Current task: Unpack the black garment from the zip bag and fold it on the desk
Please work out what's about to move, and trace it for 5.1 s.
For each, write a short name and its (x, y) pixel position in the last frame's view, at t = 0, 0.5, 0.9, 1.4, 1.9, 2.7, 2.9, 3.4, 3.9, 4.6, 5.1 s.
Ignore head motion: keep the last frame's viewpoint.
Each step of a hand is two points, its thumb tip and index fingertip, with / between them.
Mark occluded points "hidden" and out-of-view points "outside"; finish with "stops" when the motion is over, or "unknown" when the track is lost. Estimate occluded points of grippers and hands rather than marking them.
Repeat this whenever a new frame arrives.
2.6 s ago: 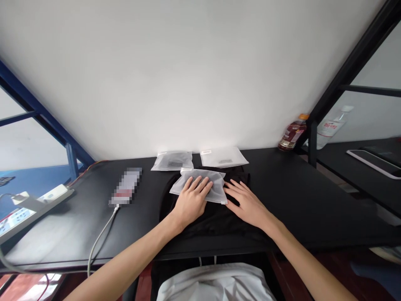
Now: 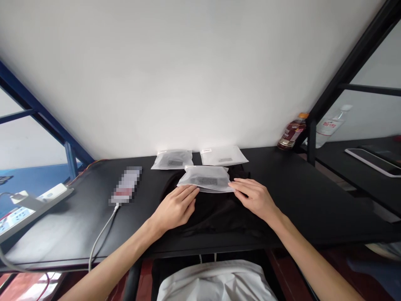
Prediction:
frosted zip bag: (206, 179) (205, 178) (204, 177) (206, 177) (217, 160) (220, 156) stops
black garment: (206, 178) (205, 176) (204, 179) (208, 208) (207, 211) (210, 210) (214, 206) (221, 192) (216, 189) (226, 187) (234, 191)
left hand: (194, 201)/(203, 191) (207, 188)/(213, 176) (201, 192)/(212, 183) (188, 214)/(210, 220) (188, 220)/(209, 221) (188, 213)/(214, 211) (194, 206)/(215, 202) (221, 199)/(215, 186) (206, 188)/(203, 184) (227, 188)/(218, 182) (247, 202)/(239, 192)
right hand: (236, 187)/(226, 187) (231, 189)/(221, 188) (232, 187)/(222, 187) (235, 184)/(225, 182) (237, 169)/(228, 168) (225, 173)/(221, 167) (228, 173)/(222, 167) (235, 182)/(229, 180) (236, 182)/(229, 180) (248, 175)/(240, 173) (248, 177)/(239, 174)

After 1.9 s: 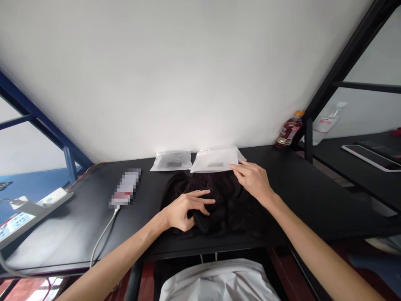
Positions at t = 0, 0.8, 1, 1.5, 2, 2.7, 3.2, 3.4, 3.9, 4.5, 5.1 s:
black garment: (207, 211) (210, 210) (213, 206) (220, 192) (216, 189) (225, 186) (232, 190) (231, 188) (217, 185) (216, 194) (216, 192)
left hand: (188, 220)/(208, 221) (188, 214)/(214, 211) (193, 207)/(215, 202) (220, 199)/(214, 186) (205, 189)/(202, 185) (226, 187)/(217, 182) (246, 201)/(237, 191) (240, 197)/(236, 194) (203, 184)/(203, 174) (200, 194)/(203, 191) (210, 198)/(210, 198)
right hand: (235, 168)/(226, 167) (224, 173)/(220, 167) (226, 173)/(221, 166) (234, 181)/(228, 180) (235, 181)/(228, 180) (247, 174)/(239, 172) (246, 176)/(238, 174) (248, 177)/(238, 175) (238, 185)/(233, 184) (240, 190)/(229, 183) (239, 191)/(230, 182)

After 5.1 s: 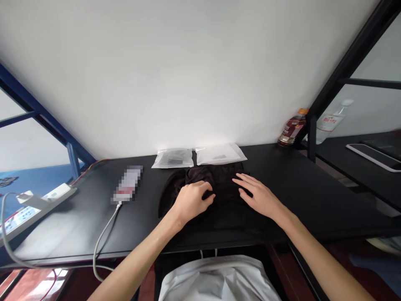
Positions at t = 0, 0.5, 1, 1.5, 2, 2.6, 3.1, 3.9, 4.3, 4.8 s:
black garment: (216, 189) (204, 191) (206, 193) (208, 195) (209, 197) (212, 197) (215, 194) (209, 198) stops
left hand: (211, 195)/(210, 195) (165, 184)/(158, 190) (172, 189)/(174, 190) (178, 195)/(179, 196) (184, 219)/(180, 229) (190, 176)/(200, 165) (199, 166)/(197, 160) (204, 195)/(203, 179) (202, 198)/(202, 181) (181, 169)/(184, 157)
right hand: (240, 189)/(230, 180) (242, 189)/(230, 180) (241, 188)/(231, 181) (242, 190)/(235, 193) (250, 210)/(247, 220) (242, 177)/(235, 176) (246, 165)/(245, 163) (218, 189)/(212, 177) (216, 201)/(210, 181) (216, 201)/(211, 182)

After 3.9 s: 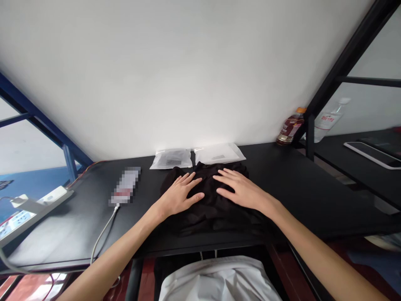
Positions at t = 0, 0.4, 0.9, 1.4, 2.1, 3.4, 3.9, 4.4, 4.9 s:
frosted zip bag: (172, 158) (172, 158) (172, 157) (171, 156) (190, 179) (199, 175) (202, 174) (200, 175) (199, 171)
left hand: (203, 196)/(202, 179) (201, 198)/(201, 181) (180, 170)/(183, 158) (175, 162)/(184, 152) (198, 193)/(207, 182) (185, 188)/(187, 194) (180, 190)/(185, 188) (198, 197)/(207, 186) (194, 185)/(198, 174)
right hand: (218, 189)/(211, 177) (216, 202)/(210, 182) (215, 202)/(210, 182) (216, 202)/(210, 182) (219, 191)/(212, 182) (228, 174)/(221, 178) (231, 174)/(225, 177) (229, 175)/(223, 177) (223, 178)/(219, 183)

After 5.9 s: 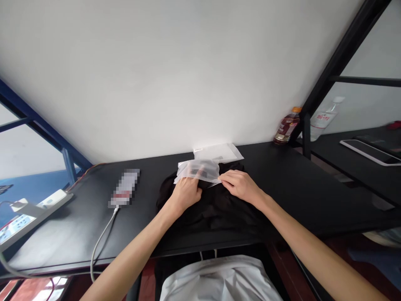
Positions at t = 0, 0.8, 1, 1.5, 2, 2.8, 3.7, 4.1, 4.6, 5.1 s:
frosted zip bag: (197, 171) (197, 171) (200, 165) (201, 164) (209, 162) (215, 153) stops
black garment: (198, 171) (207, 192) (208, 197) (212, 196) (213, 198) (213, 193) (223, 186) (218, 188) (203, 193) (211, 194)
left hand: (195, 186)/(206, 169) (206, 205)/(209, 191) (213, 216)/(213, 198) (212, 197)/(211, 193) (210, 200)/(212, 194) (202, 189)/(200, 180) (244, 215)/(237, 197) (207, 184)/(205, 186) (174, 195)/(177, 190) (191, 191)/(191, 192)
right hand: (222, 179)/(217, 183) (224, 175)/(221, 179) (226, 172)/(222, 176) (228, 170)/(222, 172) (227, 170)/(218, 168) (232, 163)/(223, 155) (238, 178)/(228, 177) (236, 177)/(227, 173) (222, 202)/(213, 196) (234, 185)/(225, 186)

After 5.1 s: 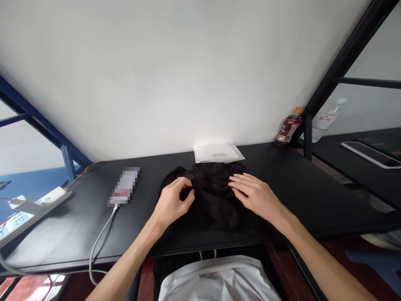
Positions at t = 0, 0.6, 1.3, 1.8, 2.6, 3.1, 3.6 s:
left hand: (192, 191)/(192, 191) (167, 190)/(175, 170) (182, 193)/(187, 182) (179, 197)/(180, 197) (190, 189)/(188, 195) (195, 168)/(200, 167) (192, 171)/(194, 169)
right hand: (235, 186)/(225, 186) (241, 186)/(229, 179) (229, 203)/(226, 191) (251, 198)/(235, 199) (248, 188)/(240, 184) (245, 169)/(240, 170) (238, 169)/(236, 168)

